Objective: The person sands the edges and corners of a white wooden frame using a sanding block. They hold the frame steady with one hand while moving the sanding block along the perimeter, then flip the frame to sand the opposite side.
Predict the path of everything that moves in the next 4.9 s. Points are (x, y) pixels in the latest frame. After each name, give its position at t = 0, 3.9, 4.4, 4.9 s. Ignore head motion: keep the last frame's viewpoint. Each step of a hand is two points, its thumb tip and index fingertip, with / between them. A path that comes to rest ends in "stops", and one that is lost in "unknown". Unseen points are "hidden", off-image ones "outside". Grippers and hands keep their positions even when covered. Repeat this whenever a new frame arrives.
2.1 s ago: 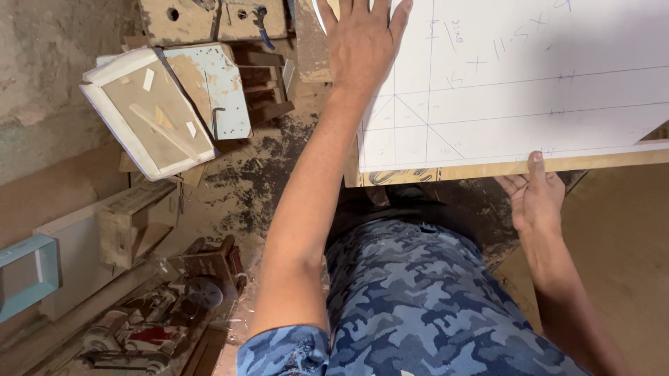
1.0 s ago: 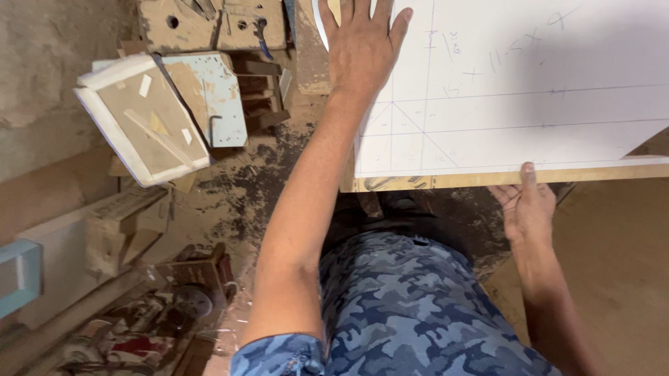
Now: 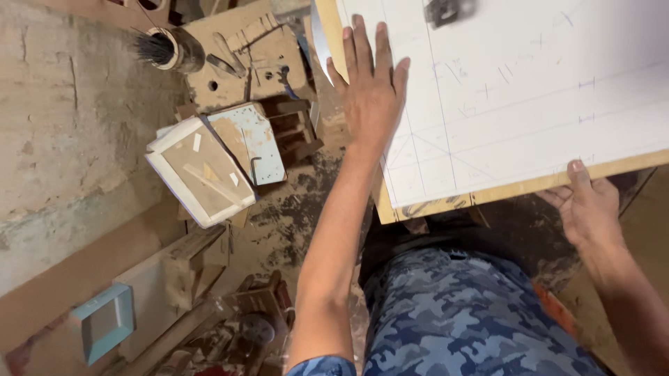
wood-framed white marked board: (502, 89) (511, 84) (512, 81) (514, 79)
left hand: (406, 57)/(381, 20) (398, 21)/(380, 48) unknown
right hand: (576, 159)/(560, 159) (568, 142)/(547, 146) stops

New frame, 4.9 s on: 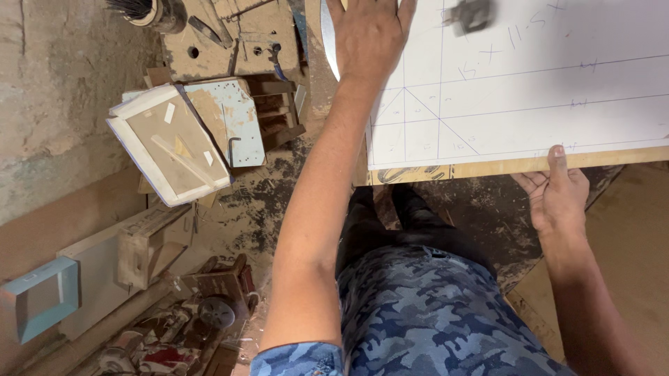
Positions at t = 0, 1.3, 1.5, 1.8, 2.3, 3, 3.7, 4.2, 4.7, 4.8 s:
wood-framed white marked board: (521, 78) (532, 69) (537, 61) (540, 73) (540, 77) (544, 73) (548, 68) (553, 62) (560, 57) (561, 56)
left hand: outside outside/(391, 13) (435, 116)/(423, 66) (426, 160)/(438, 112) (391, 139)/(447, 110) (401, 138)/(449, 108) (402, 134)/(450, 103) (414, 143)/(451, 101) (399, 131)/(451, 98) (401, 130)/(452, 97)
right hand: (560, 147)/(540, 148) (547, 145)/(539, 143) (554, 137)/(550, 136) (565, 126)/(563, 127) (572, 124)/(569, 126) (575, 122)/(570, 122) (578, 118)/(574, 120) (579, 116)/(580, 116) (579, 112)/(576, 117) (579, 112)/(574, 119)

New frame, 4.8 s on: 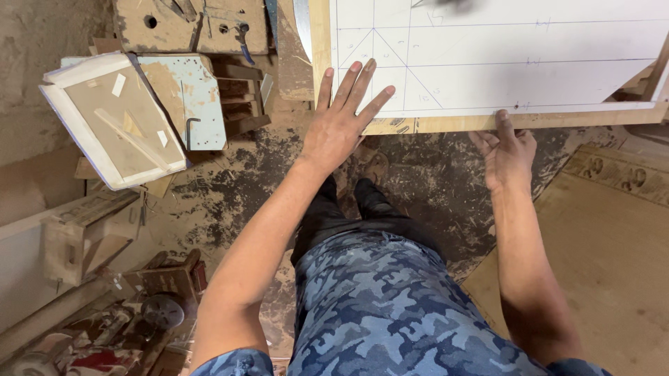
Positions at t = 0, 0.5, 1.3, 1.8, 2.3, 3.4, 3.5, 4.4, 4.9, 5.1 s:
wood-framed white marked board: (489, 57) (489, 58) (473, 61) (481, 57) (479, 60) (493, 55) (492, 56) (483, 60) stops
left hand: (348, 115)/(394, 85) (387, 146)/(393, 84) (387, 141)/(390, 80) (388, 139)/(394, 76) (389, 137)/(394, 75) (389, 134)/(398, 70) (389, 134)/(398, 70) (390, 131)/(399, 66) stops
right hand: (504, 112)/(500, 119) (505, 113)/(500, 118) (503, 107)/(500, 110) (508, 104)/(504, 107) (508, 102)/(505, 108) (513, 99)/(508, 105) (514, 100)/(508, 105) (516, 94)/(511, 100) stops

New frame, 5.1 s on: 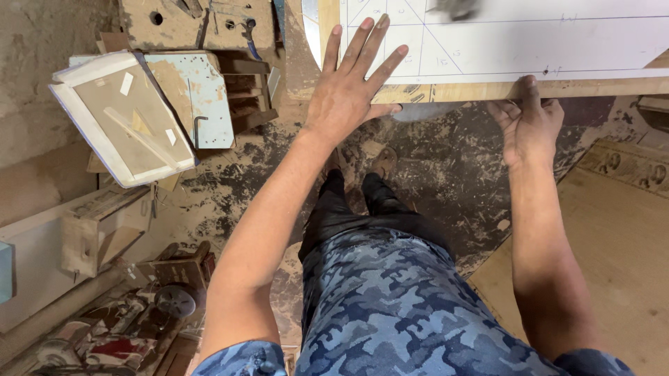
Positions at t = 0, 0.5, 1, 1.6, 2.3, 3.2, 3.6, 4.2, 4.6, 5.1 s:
wood-framed white marked board: (497, 42) (495, 39) (499, 39) (499, 38) (502, 32) (484, 32) (465, 37) (477, 36) (470, 30) (482, 23)
left hand: (397, 116)/(408, 45) (398, 115)/(408, 42) (398, 114)/(409, 39) (398, 110)/(410, 36) (397, 105)/(411, 33) (397, 101)/(406, 29) (402, 95)/(408, 26) (399, 89)/(407, 20) stops
right hand: (533, 76)/(528, 84) (532, 73)/(526, 78) (533, 72)/(527, 81) (536, 70)/(529, 78) (535, 67)/(525, 77) (532, 63)/(522, 71) (535, 58)/(526, 58) (531, 56)/(529, 66) (534, 52)/(538, 62) (536, 51)/(537, 63)

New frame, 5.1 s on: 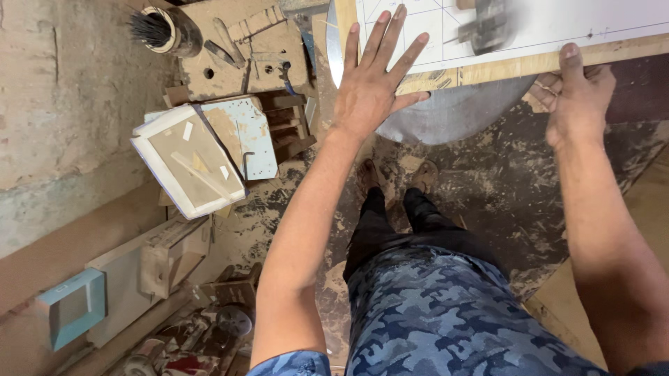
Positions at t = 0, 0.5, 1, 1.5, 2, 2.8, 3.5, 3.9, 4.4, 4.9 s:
wood-framed white marked board: (507, 29) (513, 28) (506, 28) (493, 27) (496, 26) (520, 18) (539, 13) (504, 66) (513, 75) (507, 87)
long white offcut strip: hidden hidden hidden hidden hidden hidden hidden hidden (383, 155) (398, 125)
left hand: (429, 101)/(428, 36) (429, 98)/(431, 32) (430, 95)/(429, 30) (430, 91)/(426, 26) (431, 92)/(428, 27) (430, 99)/(420, 36) (411, 109)/(394, 47) (380, 202)/(390, 160) (367, 248)/(349, 210) (359, 171)/(366, 164)
right hand: (572, 47)/(576, 57) (575, 44)/(575, 55) (573, 43)/(576, 51) (576, 34)/(578, 42) (579, 43)/(569, 52) (537, 6)/(542, 0) (610, 35)/(619, 28) outside (665, 130)/outside (638, 139)/(642, 141)

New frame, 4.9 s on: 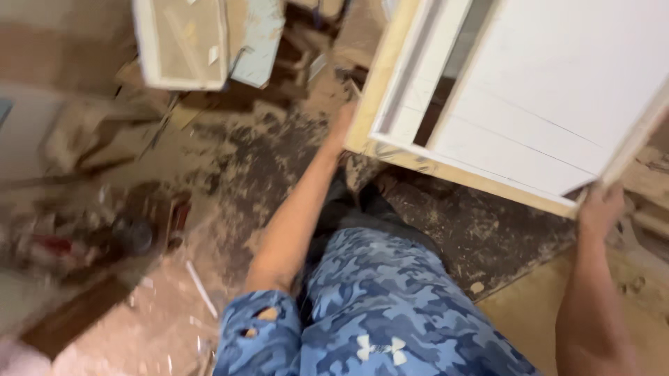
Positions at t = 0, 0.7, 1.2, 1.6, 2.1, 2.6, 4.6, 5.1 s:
wood-framed white marked board: (528, 84) (521, 112) (544, 124) (544, 80) (494, 104) (456, 60) (437, 75) (477, 60)
long white offcut strip: (434, 63) (210, 59) (191, 41) (191, 41) (191, 41) hidden hidden hidden
left hand: (370, 106)/(376, 105) (222, 83)/(238, 89) (223, 102)/(236, 97) (305, 151)/(314, 153) (345, 174)/(353, 187) (321, 144)/(309, 159) (357, 162)/(359, 162) (361, 161)/(358, 162)
right hand: (599, 178)/(600, 183) (541, 214)/(558, 213) (546, 226)/(540, 231) (510, 238)/(504, 235) (529, 221)/(527, 198) (612, 66)/(613, 53) unknown

